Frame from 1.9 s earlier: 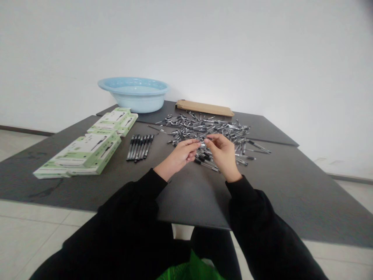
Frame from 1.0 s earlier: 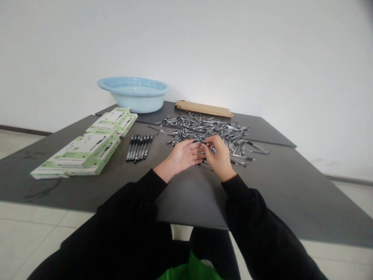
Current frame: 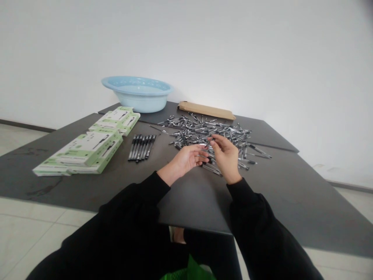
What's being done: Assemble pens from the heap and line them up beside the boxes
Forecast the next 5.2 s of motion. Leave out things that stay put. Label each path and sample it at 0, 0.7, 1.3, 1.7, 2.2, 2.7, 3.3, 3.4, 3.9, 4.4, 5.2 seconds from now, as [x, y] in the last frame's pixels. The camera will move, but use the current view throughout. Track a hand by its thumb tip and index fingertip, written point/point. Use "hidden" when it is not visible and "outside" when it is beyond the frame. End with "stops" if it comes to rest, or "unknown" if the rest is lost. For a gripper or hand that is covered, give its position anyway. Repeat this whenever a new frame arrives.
left hand: [202, 149]/[207, 149] [205, 147]/[206, 149] [206, 149]/[207, 147] [206, 147]/[208, 146] [206, 148]/[209, 147] [207, 151]/[210, 151] [208, 149]/[209, 151] [209, 149]/[209, 152] [207, 148]/[208, 149] [202, 141]/[203, 147] [201, 145]/[205, 150]
right hand: [211, 142]/[211, 137] [207, 144]/[207, 141] [209, 142]/[208, 142] [210, 143]/[208, 139] [208, 144]/[206, 139] [209, 148]/[209, 145] [211, 146]/[210, 143] [211, 147]/[211, 144] [212, 146]/[212, 145] [233, 139]/[233, 142] [227, 160]/[235, 167]

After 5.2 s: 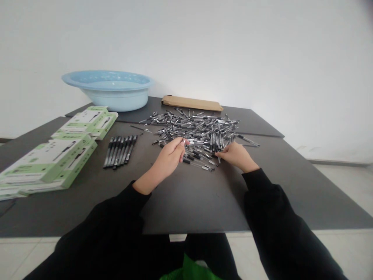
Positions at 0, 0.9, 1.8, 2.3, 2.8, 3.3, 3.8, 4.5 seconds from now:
clear pen barrel with black grip: [182, 142] [191, 149] [189, 145] [192, 153] [193, 155] stops
thin ink refill: hidden [224, 149] [208, 148] [244, 132] [227, 142] [226, 143] stops
left hand: [185, 142]/[190, 147] [197, 151]/[201, 153] [194, 143]/[197, 145] [197, 155]/[202, 159] [198, 158]/[201, 163] stops
right hand: [216, 154]/[225, 161] [226, 150]/[231, 157] [202, 152]/[198, 146] [254, 123]/[242, 132] [236, 135]/[225, 142] [234, 136]/[223, 143] [233, 136]/[222, 144] [230, 137]/[221, 144]

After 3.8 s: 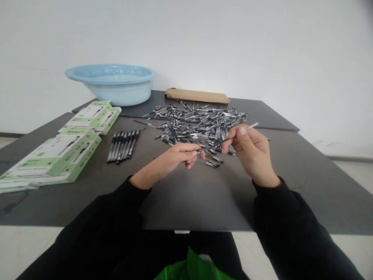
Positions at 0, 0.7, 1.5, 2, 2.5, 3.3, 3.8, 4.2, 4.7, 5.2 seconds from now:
clear pen barrel with black grip: [196, 152] [197, 152] [192, 149] [193, 150] [193, 150] [194, 150] [193, 148] [183, 132] [179, 135] [187, 143]
thin ink refill: [232, 137] [230, 138] [225, 137] [227, 137] [228, 137] [228, 136] [224, 137] [230, 133] [226, 135] [221, 138]
left hand: [200, 154]/[204, 161] [200, 153]/[204, 161] [198, 147]/[199, 148] [197, 147]/[200, 148] [197, 147]/[199, 149] [198, 145]/[202, 152] [199, 145]/[203, 148] [185, 133]/[193, 133] [182, 136]/[187, 137] [200, 146]/[197, 145]
right hand: [241, 129]/[229, 138] [239, 130]/[227, 138] [235, 126]/[228, 136] [237, 129]/[228, 137] [238, 129]/[229, 137] [238, 128]/[229, 137] [234, 126]/[226, 137] [241, 123]/[235, 132] [235, 126]/[230, 133] [228, 130]/[225, 136]

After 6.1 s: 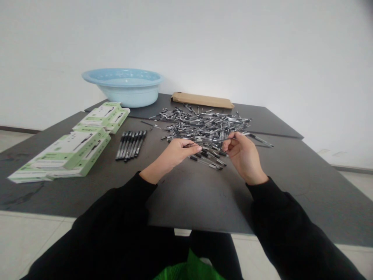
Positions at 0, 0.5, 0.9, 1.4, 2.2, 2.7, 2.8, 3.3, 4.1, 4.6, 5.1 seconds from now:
clear pen barrel with black grip: [191, 145] [191, 144] [191, 145] [194, 149] [193, 144] [178, 130] [175, 127] [184, 138] [195, 152] [196, 151] [188, 146]
thin ink refill: [229, 138] [237, 136] [237, 137] [226, 151] [211, 150] [194, 156] [191, 154] [185, 152] [219, 136] [223, 137] hidden
small silver pen tip: hidden hidden hidden hidden [179, 176] [179, 176] [179, 176] [179, 174] [201, 153] [202, 151] hidden
left hand: [203, 149]/[200, 152] [203, 148]/[201, 151] [203, 146]/[201, 155] [209, 151]/[199, 162] [201, 142]/[192, 152] unknown
right hand: [236, 132]/[231, 138] [243, 130]/[237, 137] [245, 131]/[231, 138] [207, 157]/[203, 154] [207, 151]/[202, 153] [187, 176]/[186, 169] [180, 181]/[181, 173] [181, 174]/[180, 176] [203, 153]/[200, 152] [204, 153]/[205, 145] [219, 142]/[217, 130]

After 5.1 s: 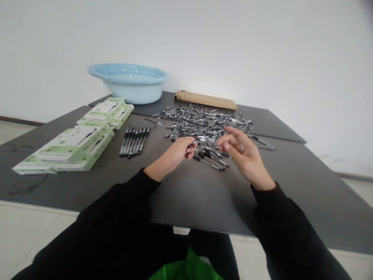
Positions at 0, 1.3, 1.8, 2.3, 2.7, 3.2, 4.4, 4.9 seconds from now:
left hand: [196, 139]/[195, 147] [194, 139]/[193, 147] [195, 142]/[191, 147] [196, 142]/[191, 148] [196, 144]/[193, 148] [195, 143]/[194, 144] [196, 145]/[194, 145] [194, 148]/[194, 145]
right hand: [225, 143]/[223, 131] [253, 131]/[231, 129] [237, 141]/[220, 147] [234, 142]/[217, 149] [228, 145]/[214, 151] [228, 141]/[218, 149] [233, 144]/[216, 159] [232, 145]/[215, 159]

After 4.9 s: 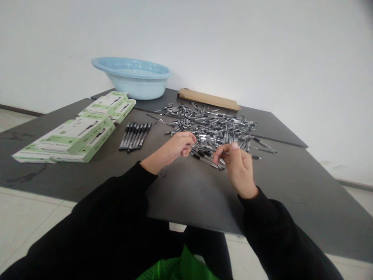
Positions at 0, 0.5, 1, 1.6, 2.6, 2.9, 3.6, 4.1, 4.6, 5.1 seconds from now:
clear pen barrel with black grip: [191, 142] [190, 142] [190, 143] [190, 143] [190, 144] [190, 144] [190, 145] [191, 145] [186, 141] [184, 131]
left hand: [195, 145]/[194, 142] [194, 147]/[194, 143] [193, 146]/[193, 142] [191, 146]/[192, 143] [191, 146]/[192, 143] [191, 145]/[192, 143] [193, 147]/[193, 145] [191, 147]/[192, 144] [188, 142]/[189, 141] [184, 132]/[188, 136]
right hand: [234, 144]/[216, 157] [230, 144]/[215, 159] [226, 145]/[214, 159] [224, 145]/[213, 160] [228, 148]/[213, 160] [228, 147]/[213, 160] [222, 150]/[211, 166] [227, 150]/[214, 167] [222, 150]/[212, 165] [221, 148]/[217, 150]

